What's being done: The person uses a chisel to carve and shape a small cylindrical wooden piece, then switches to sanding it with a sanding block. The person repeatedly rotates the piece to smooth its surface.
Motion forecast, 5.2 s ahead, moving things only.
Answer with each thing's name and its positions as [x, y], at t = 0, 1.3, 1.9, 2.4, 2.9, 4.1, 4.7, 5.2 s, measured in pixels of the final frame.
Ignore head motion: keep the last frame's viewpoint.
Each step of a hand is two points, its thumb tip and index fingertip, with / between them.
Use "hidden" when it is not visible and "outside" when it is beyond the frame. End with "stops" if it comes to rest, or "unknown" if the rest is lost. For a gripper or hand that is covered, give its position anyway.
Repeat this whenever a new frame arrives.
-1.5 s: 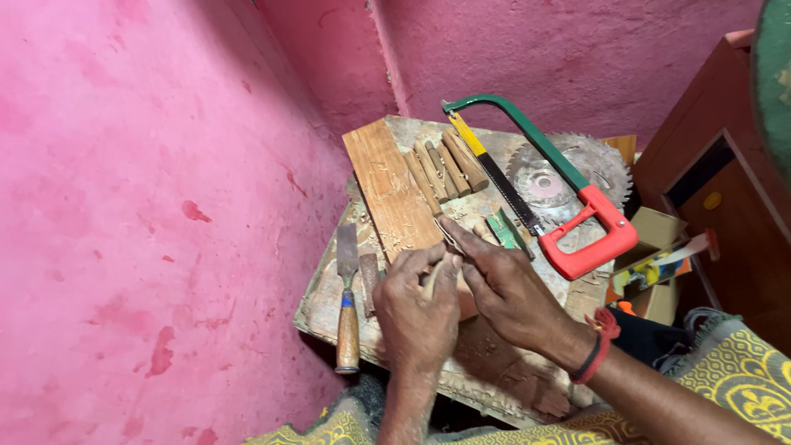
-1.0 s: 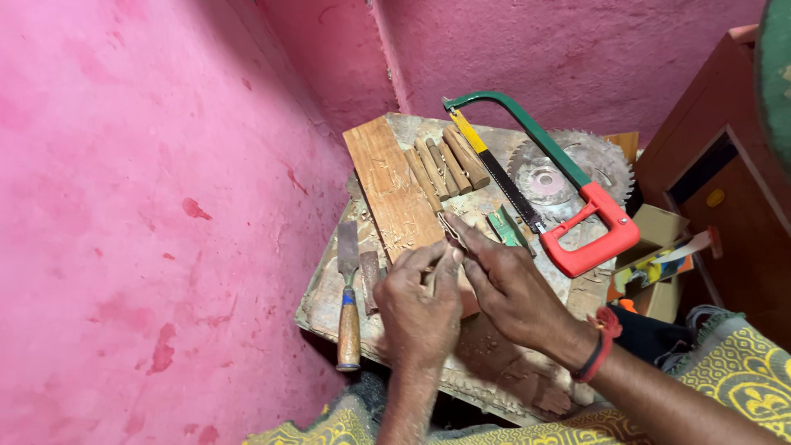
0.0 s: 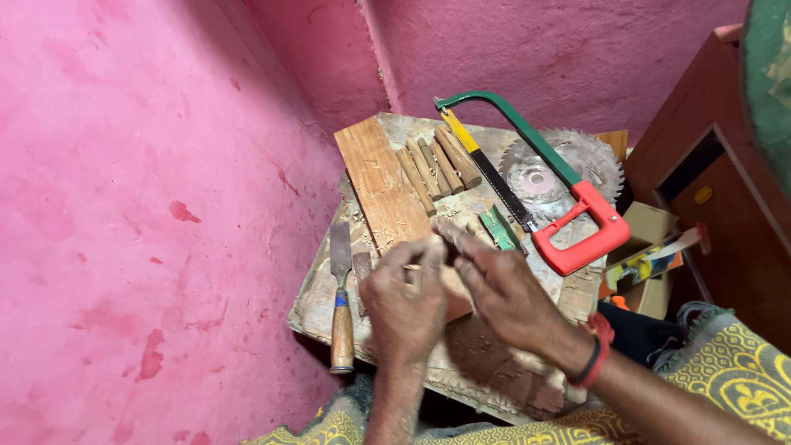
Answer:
pale carved wooden peg: [430, 251] [438, 270] [441, 252] [440, 253] [438, 253] [456, 258] [446, 252] [406, 282]
small square sandpaper piece: [445, 239] [451, 236] [456, 236] [452, 236] [453, 239] [460, 230] [465, 222] [478, 234]
left hand: [441, 251]/[437, 246] [436, 262]/[428, 246] [451, 263]/[447, 241] [445, 263]/[444, 243] [441, 260]/[442, 245] [453, 254]/[450, 239] [451, 261]/[451, 248] [404, 248]/[413, 229]
right hand: [458, 264]/[443, 222] [469, 235]/[435, 237] [484, 231]/[452, 227] [481, 231]/[453, 227] [486, 231]/[462, 233] [487, 229]/[454, 228] [494, 209]/[460, 207] [499, 218]/[475, 222]

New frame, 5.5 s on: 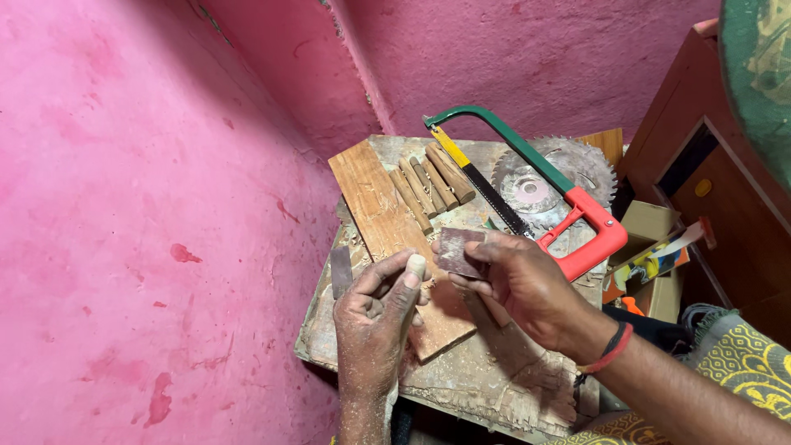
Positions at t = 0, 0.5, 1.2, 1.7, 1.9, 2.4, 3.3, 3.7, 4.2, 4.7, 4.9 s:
pale carved wooden peg: [412, 282] [399, 298] [405, 286] [408, 286] [410, 283] [407, 283] [328, 323] [332, 320] [343, 314] [386, 296] [384, 295]
small square sandpaper piece: [461, 251] [417, 272] [418, 274] [422, 276] [421, 268] [418, 277] [466, 306] stops
long curved green-backed sandpaper: [488, 245] [488, 245] [488, 245] [488, 245] [488, 245] [488, 245] [488, 245] [488, 245] [484, 241] [435, 285] [434, 290]
left hand: [414, 274]/[412, 254] [417, 275]/[410, 260] [421, 274]/[420, 266] [421, 273]/[417, 264] [424, 276]/[423, 269] [419, 271]/[421, 262] [303, 274]/[324, 274] [306, 274]/[329, 274] [327, 268]/[353, 267] [415, 273]/[419, 276] [415, 275]/[420, 280]
right hand: [471, 242]/[453, 246] [451, 300]/[422, 243] [446, 301]/[422, 245] [448, 298]/[423, 244] [447, 298]/[422, 243] [450, 299]/[420, 242] [485, 281]/[480, 261] [529, 227]/[535, 218] [517, 233]/[516, 241] [476, 253]/[461, 271] [482, 221]/[451, 254]

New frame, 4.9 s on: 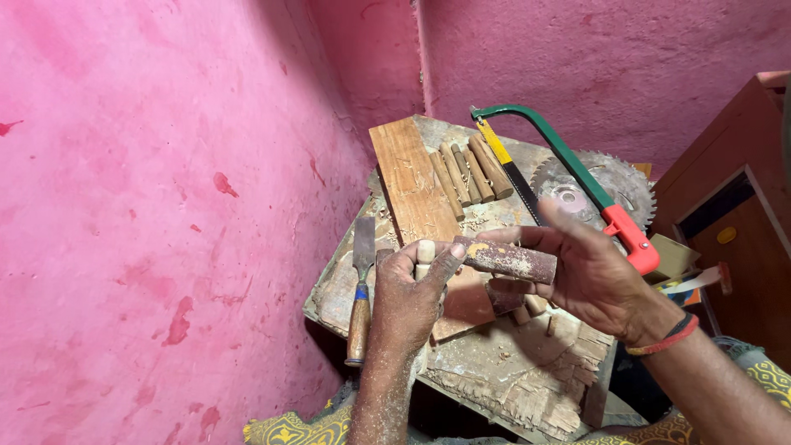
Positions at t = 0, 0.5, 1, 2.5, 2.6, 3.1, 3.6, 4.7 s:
pale carved wooden peg: [423, 263] [400, 257] [406, 259] [440, 256] [438, 256] [448, 253] [440, 234] [455, 256]
long curved green-backed sandpaper: [506, 260] [465, 231] [469, 238] [491, 235] [488, 238] [488, 231] [483, 240] [449, 228]
left hand: [461, 250]/[460, 257] [434, 240]/[428, 244] [440, 241]/[429, 242] [459, 245]/[446, 231] [462, 244]/[449, 229] [472, 245]/[464, 236] [450, 231]/[441, 223] [475, 243]/[461, 237]
right hand: [543, 211]/[497, 239] [519, 237]/[523, 248] [514, 245]/[514, 250] [488, 254]/[471, 231] [485, 260]/[468, 225] [487, 262]/[476, 212] [483, 267]/[467, 228] [477, 281]/[485, 261]

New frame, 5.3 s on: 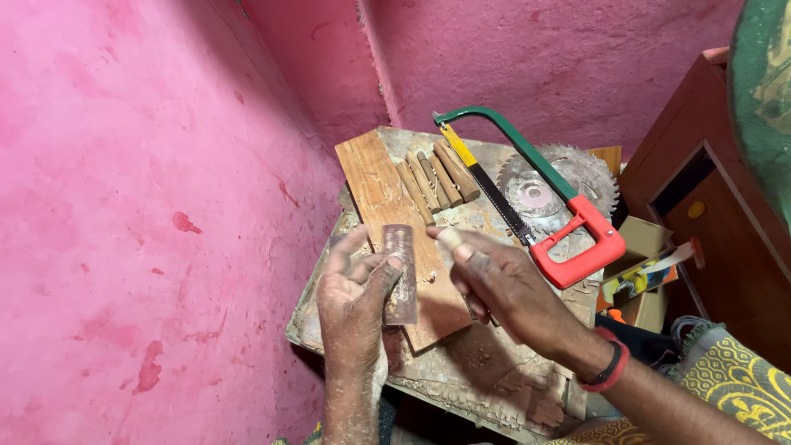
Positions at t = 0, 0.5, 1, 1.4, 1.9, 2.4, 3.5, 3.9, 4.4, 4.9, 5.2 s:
pale carved wooden peg: [460, 251] [437, 280] [438, 277] [431, 295] [431, 293] [430, 293] [434, 285] [436, 284] [435, 281] [433, 283] [433, 297]
long curved green-backed sandpaper: [399, 274] [407, 284] [414, 284] [411, 283] [411, 284] [412, 284] [415, 271] [413, 272] [413, 275] stops
left hand: [397, 261]/[370, 233] [399, 253]/[416, 267] [404, 255]/[419, 279] [405, 256]/[421, 279] [404, 256]/[419, 276] [404, 255]/[416, 278] [408, 255]/[406, 275] [405, 255]/[404, 273] [405, 254]/[408, 273] [407, 257]/[412, 271] [407, 256]/[414, 275]
right hand: [464, 254]/[435, 242] [442, 290]/[429, 274] [441, 291]/[435, 272] [439, 294]/[435, 277] [436, 293]/[431, 273] [434, 290]/[429, 273] [441, 290]/[439, 274] [441, 294]/[436, 277] [438, 290]/[436, 278] [435, 291]/[433, 276] [442, 287]/[441, 278]

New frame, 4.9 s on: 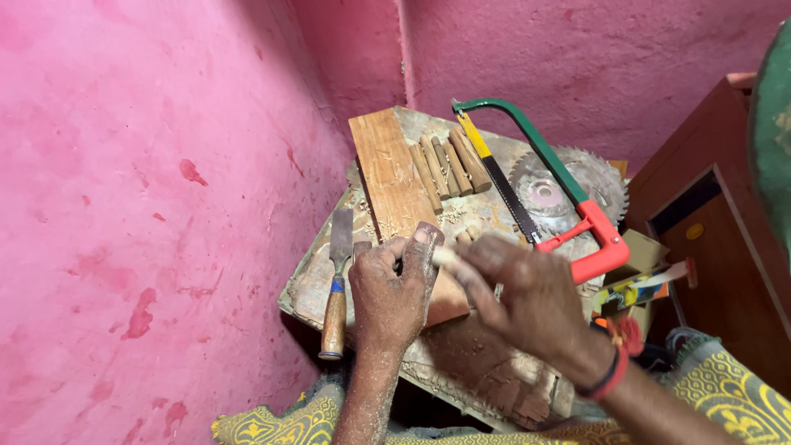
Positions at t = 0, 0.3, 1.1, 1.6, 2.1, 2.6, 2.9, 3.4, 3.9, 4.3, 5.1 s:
pale carved wooden peg: [449, 261] [444, 276] [442, 279] [441, 281] [435, 277] [433, 277] [437, 281] [499, 255] [527, 255] [534, 236] [551, 213]
long curved green-backed sandpaper: [426, 255] [427, 257] [427, 255] [428, 254] [423, 249] [419, 268] [416, 275] [437, 277] [458, 243] [461, 233] [480, 232]
left hand: [423, 232]/[424, 248] [423, 231]/[426, 252] [421, 228]/[422, 249] [424, 228]/[427, 251] [410, 224]/[416, 246] [413, 226]/[416, 220] [414, 230]/[408, 204] [445, 242]/[452, 251] [437, 240]/[476, 225] [454, 243]/[463, 245] [408, 223]/[505, 237]
right hand: [450, 268]/[449, 254] [455, 266]/[453, 258] [454, 271]/[448, 264] [451, 270]/[447, 265] [441, 286]/[440, 270] [436, 282]/[435, 264] [448, 286]/[445, 269] [474, 240]/[480, 266] [492, 222]/[494, 230] [492, 215]/[495, 224] [512, 204]/[510, 213]

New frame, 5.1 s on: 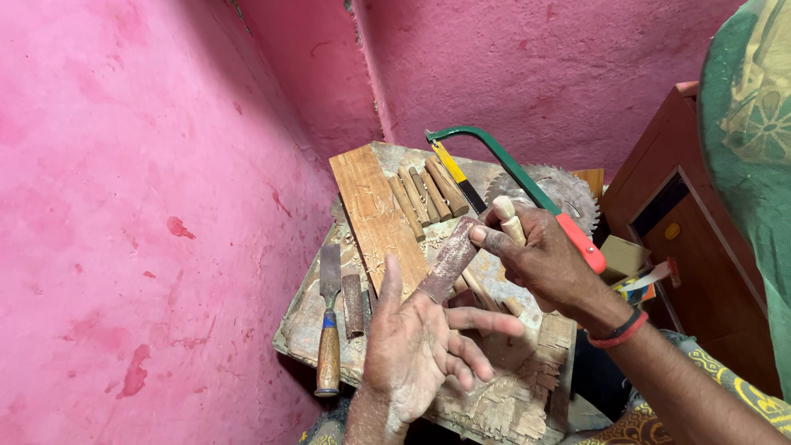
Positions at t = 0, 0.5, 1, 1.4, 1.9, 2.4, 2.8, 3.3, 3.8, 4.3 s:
pale carved wooden peg: [515, 235] [472, 242] [434, 273] [423, 292] [434, 272] [457, 268] [420, 297] [409, 310] [400, 329] [432, 284]
long curved green-backed sandpaper: [451, 261] [411, 258] [411, 256] [411, 255] [417, 253] [414, 278] [391, 306] [398, 312] [402, 306] [404, 296]
left hand: [379, 262]/[474, 263] [395, 265]/[451, 276] [395, 263]/[441, 241] [385, 265]/[432, 238] [398, 268]/[422, 234] [416, 275]/[408, 280] [375, 264]/[390, 258] [386, 261]/[408, 278] [387, 264]/[399, 277] [393, 264]/[400, 285]
right hand: [478, 231]/[479, 239] [476, 238]/[454, 240] [438, 283]/[427, 263] [435, 289]/[431, 269] [442, 286]/[437, 261] [458, 261]/[438, 256] [431, 303]/[417, 287] [421, 310]/[412, 293] [418, 320]/[406, 302] [439, 292]/[437, 276]

